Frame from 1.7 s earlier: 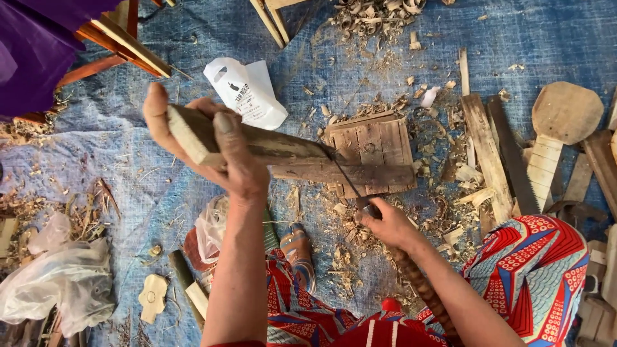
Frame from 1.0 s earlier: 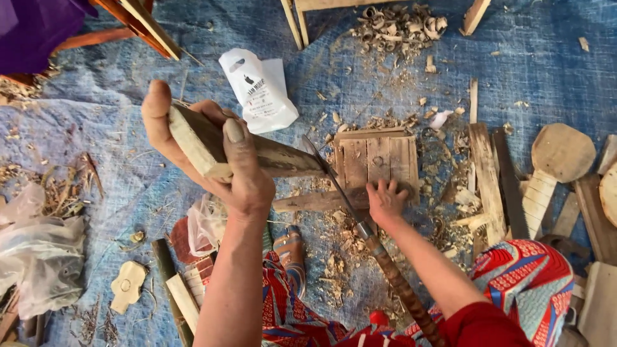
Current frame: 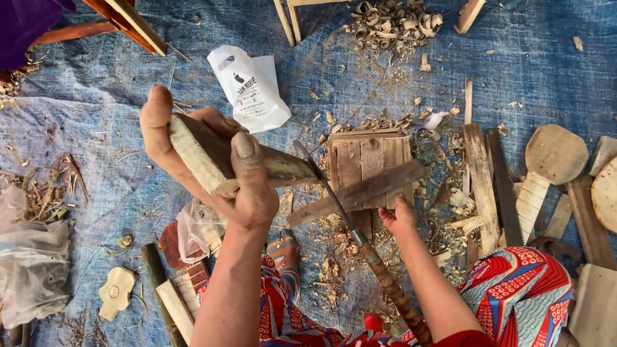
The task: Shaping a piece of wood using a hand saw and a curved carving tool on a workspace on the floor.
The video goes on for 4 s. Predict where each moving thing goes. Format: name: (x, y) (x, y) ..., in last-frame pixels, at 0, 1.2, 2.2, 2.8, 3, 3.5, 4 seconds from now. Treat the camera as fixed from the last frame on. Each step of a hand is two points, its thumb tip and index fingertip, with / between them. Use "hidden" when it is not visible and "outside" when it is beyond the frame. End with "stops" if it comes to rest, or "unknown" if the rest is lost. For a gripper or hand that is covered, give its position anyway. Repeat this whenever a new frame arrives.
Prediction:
long wooden plank: (246, 159) (244, 156) (286, 151) (343, 102) (327, 103) (320, 102) (316, 100)
curved billhook knife with long ridged handle: (362, 243) (362, 243) (381, 225) (405, 217) (406, 223) (403, 219) (400, 220)
thin dark wooden slat: (358, 193) (349, 178) (354, 148) stops
square slatted wooden block: (371, 170) (369, 154) stops
left hand: (238, 139)/(153, 98) (252, 128)/(169, 88) (265, 128)/(170, 70) (317, 53)/outside (291, 50)/outside (289, 47)/outside (285, 52)/outside
right hand: (397, 199)/(395, 198) (368, 187)/(349, 158) (367, 233)/(370, 224) (371, 219)/(380, 214) (373, 222)/(381, 217) stops

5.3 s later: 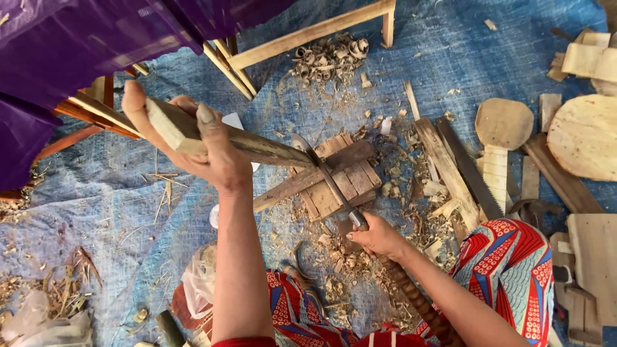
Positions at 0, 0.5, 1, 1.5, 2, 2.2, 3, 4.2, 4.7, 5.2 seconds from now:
long wooden plank: (236, 143) (224, 149) (224, 143) (226, 149) (221, 149) (217, 148) (226, 154) (218, 150) (218, 144) (223, 148)
curved billhook knife with long ridged handle: (361, 225) (360, 226) (357, 221) (360, 222) (361, 217) (362, 222) (374, 219) (347, 217) (347, 211) (351, 214)
left hand: (199, 111)/(131, 94) (190, 119)/(117, 101) (187, 115)/(110, 96) (200, 110)/(122, 95) (199, 113)/(121, 95) (196, 114)/(114, 95) (196, 118)/(112, 98) (155, 121)/(109, 107) (160, 121)/(153, 112) (169, 120)/(95, 104)
right hand: (351, 237)/(356, 231) (353, 236)/(359, 234) (352, 232)/(358, 228) (349, 236)/(357, 231) (357, 231)/(362, 228) (352, 237)/(358, 232) (366, 227)/(372, 225) (341, 227)/(346, 221) (344, 225)/(347, 218) (351, 225)/(353, 221)

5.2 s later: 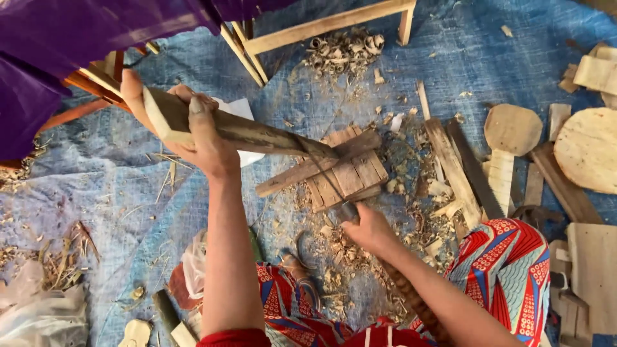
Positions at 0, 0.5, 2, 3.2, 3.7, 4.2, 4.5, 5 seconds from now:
long wooden plank: (241, 133) (241, 136) (234, 141) (237, 143) (231, 133) (192, 140) (222, 155) (237, 180)
curved billhook knife with long ridged handle: (351, 214) (351, 214) (349, 220) (365, 214) (360, 207) (386, 205) (379, 213) (379, 213)
left hand: (193, 101)/(128, 77) (183, 101)/(183, 96) (181, 105)/(142, 88) (191, 104)/(126, 80) (191, 112)/(119, 85) (77, 133)/(86, 103) (48, 151)/(60, 122) (57, 155)/(69, 118)
right hand: (351, 225)/(353, 221) (344, 223)/(348, 217) (344, 226)/(348, 218) (354, 223)/(362, 219) (353, 222)/(361, 220) (383, 219)/(390, 211) (409, 181)/(396, 175) (453, 240)/(445, 205)

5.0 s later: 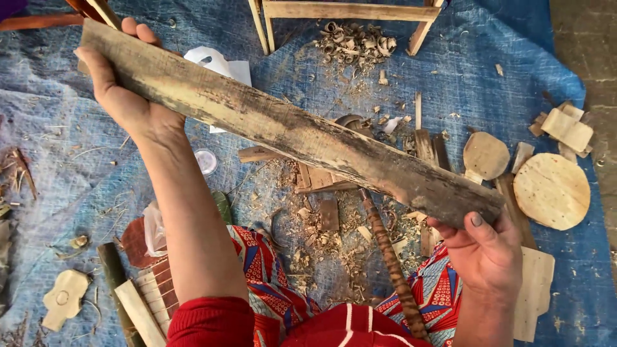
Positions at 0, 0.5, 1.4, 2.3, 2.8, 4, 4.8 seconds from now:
long wooden plank: (287, 130) (285, 131) (223, 101) (275, 84) (272, 87) (272, 93) (274, 96)
curved billhook knife with long ridged handle: (369, 205) (369, 205) (372, 206) (366, 201) (343, 205) (334, 205) (343, 205)
left hand: (81, 56)/(100, 20) (89, 72)/(120, 27) (123, 38)/outside (242, 40)/(190, 4) (246, 50)/(228, 32) (242, 57)/(227, 37) (248, 56)/(224, 31)
right hand: (472, 221)/(470, 191) (467, 220)/(461, 188) (375, 221)/(383, 208) (363, 218)/(365, 210) (338, 227)/(339, 223) (332, 230)/(336, 227) (339, 222)/(344, 221)

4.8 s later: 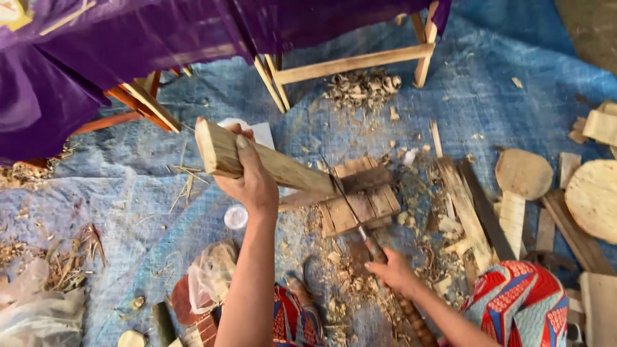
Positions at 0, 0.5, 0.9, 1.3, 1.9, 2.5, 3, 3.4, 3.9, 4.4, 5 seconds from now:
long wooden plank: (270, 164) (273, 157) (271, 157) (271, 158) (273, 164) (270, 161) (268, 161) (269, 160) (272, 154) (265, 159) (266, 150)
left hand: (241, 136)/(220, 120) (240, 131)/(209, 113) (237, 131)/(216, 116) (240, 127)/(225, 118) (246, 136)/(227, 120) (241, 134)/(210, 120) (242, 133)/(210, 115) (245, 129)/(235, 117) (241, 129)/(232, 119) (234, 123)/(226, 115) (239, 130)/(225, 119)

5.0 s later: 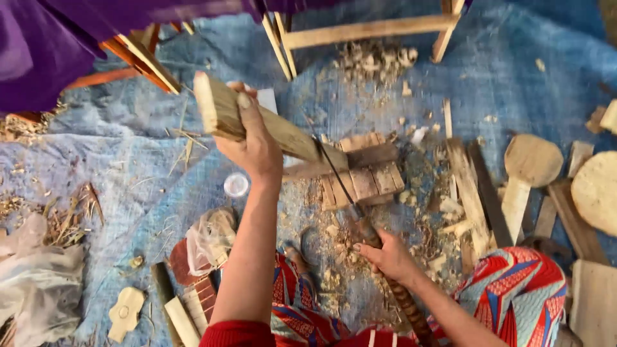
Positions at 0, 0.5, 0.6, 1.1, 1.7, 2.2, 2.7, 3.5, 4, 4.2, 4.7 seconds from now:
long wooden plank: (272, 128) (275, 144) (270, 145) (271, 143) (273, 143) (271, 146) (270, 151) (269, 148) (267, 141) (269, 145) (271, 140)
curved billhook knife with long ridged handle: (364, 225) (366, 229) (362, 231) (364, 232) (364, 234) (363, 234) (363, 241) (367, 231) (373, 230) (367, 235) (371, 227)
left hand: (244, 106)/(229, 93) (237, 113)/(227, 104) (229, 113)/(225, 105) (234, 108)/(217, 97) (237, 113)/(222, 99) (234, 117)/(223, 104) (232, 110)/(225, 100) (233, 113)/(224, 101) (235, 108)/(226, 99) (233, 111)/(224, 100) (243, 107)/(229, 96)

